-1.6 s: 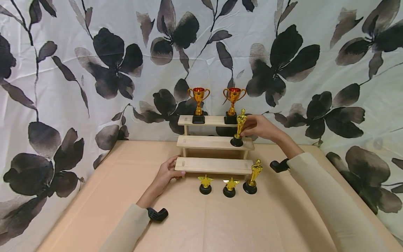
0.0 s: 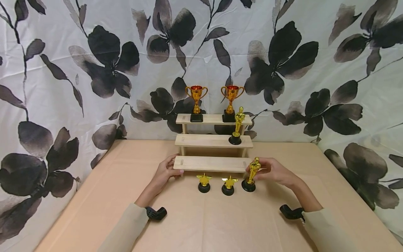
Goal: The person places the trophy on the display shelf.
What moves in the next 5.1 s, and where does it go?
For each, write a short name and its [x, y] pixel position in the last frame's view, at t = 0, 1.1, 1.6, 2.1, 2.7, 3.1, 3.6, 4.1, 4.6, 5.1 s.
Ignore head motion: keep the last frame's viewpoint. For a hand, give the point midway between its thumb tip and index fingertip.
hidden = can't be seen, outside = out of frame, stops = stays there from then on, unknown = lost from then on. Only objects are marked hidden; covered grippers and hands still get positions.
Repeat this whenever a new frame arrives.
gold figure statuette trophy: [252, 175] [252, 175] [253, 171] [252, 162] [246, 152] [237, 145] [225, 137] [214, 130] [208, 127] [201, 128]
right hand: [256, 173] [254, 177] [255, 172] [254, 165] [249, 155] [240, 147] [227, 140] [216, 132] [210, 130] [204, 130]

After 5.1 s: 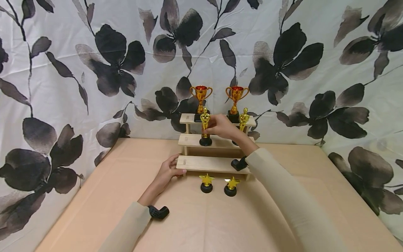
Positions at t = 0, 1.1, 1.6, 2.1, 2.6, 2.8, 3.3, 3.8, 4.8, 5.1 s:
right hand: [208, 130] [204, 128] [204, 128] [204, 128] [207, 127] [211, 128] [219, 134] [232, 142] [239, 165] [238, 171]

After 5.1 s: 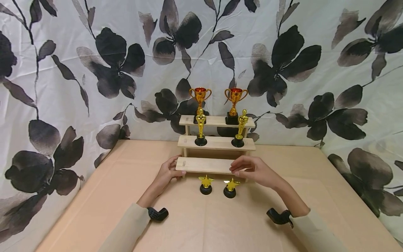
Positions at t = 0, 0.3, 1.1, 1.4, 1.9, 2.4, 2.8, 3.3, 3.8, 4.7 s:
gold star trophy: [230, 188] [230, 188] [230, 188] [230, 188] [230, 188] [231, 188] [230, 188] [230, 187] [231, 186] [234, 175]
right hand: [238, 171] [236, 173] [234, 186] [234, 187] [234, 189] [235, 189] [235, 188] [235, 189] [236, 187] [238, 177]

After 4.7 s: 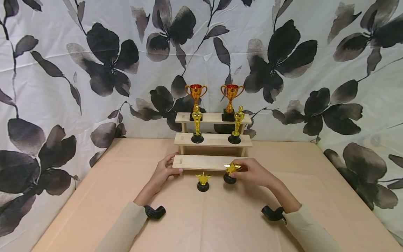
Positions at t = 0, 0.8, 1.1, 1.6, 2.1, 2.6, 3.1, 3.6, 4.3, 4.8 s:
gold star trophy: [230, 173] [232, 161] stops
right hand: [235, 174] [236, 163] [236, 160] stops

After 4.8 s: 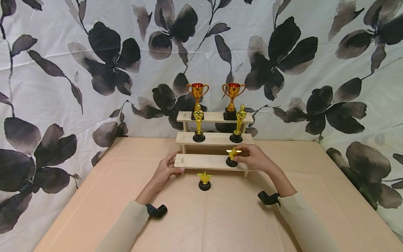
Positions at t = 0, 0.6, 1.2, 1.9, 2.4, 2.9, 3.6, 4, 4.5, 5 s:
right hand: [238, 156] [242, 153] [250, 150] [237, 154] [223, 161] [213, 168] [209, 171] [208, 174] [206, 176] [205, 178]

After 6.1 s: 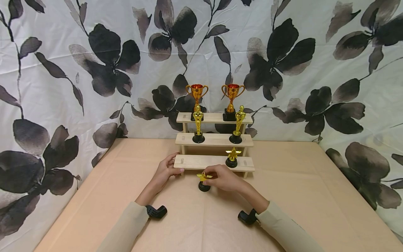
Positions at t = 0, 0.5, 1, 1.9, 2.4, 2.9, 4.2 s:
gold star trophy: [204, 182] [204, 182] [204, 182] [204, 182] [202, 177] [200, 167] [196, 156]
right hand: [207, 182] [207, 182] [207, 182] [207, 182] [206, 177] [204, 167] [198, 156]

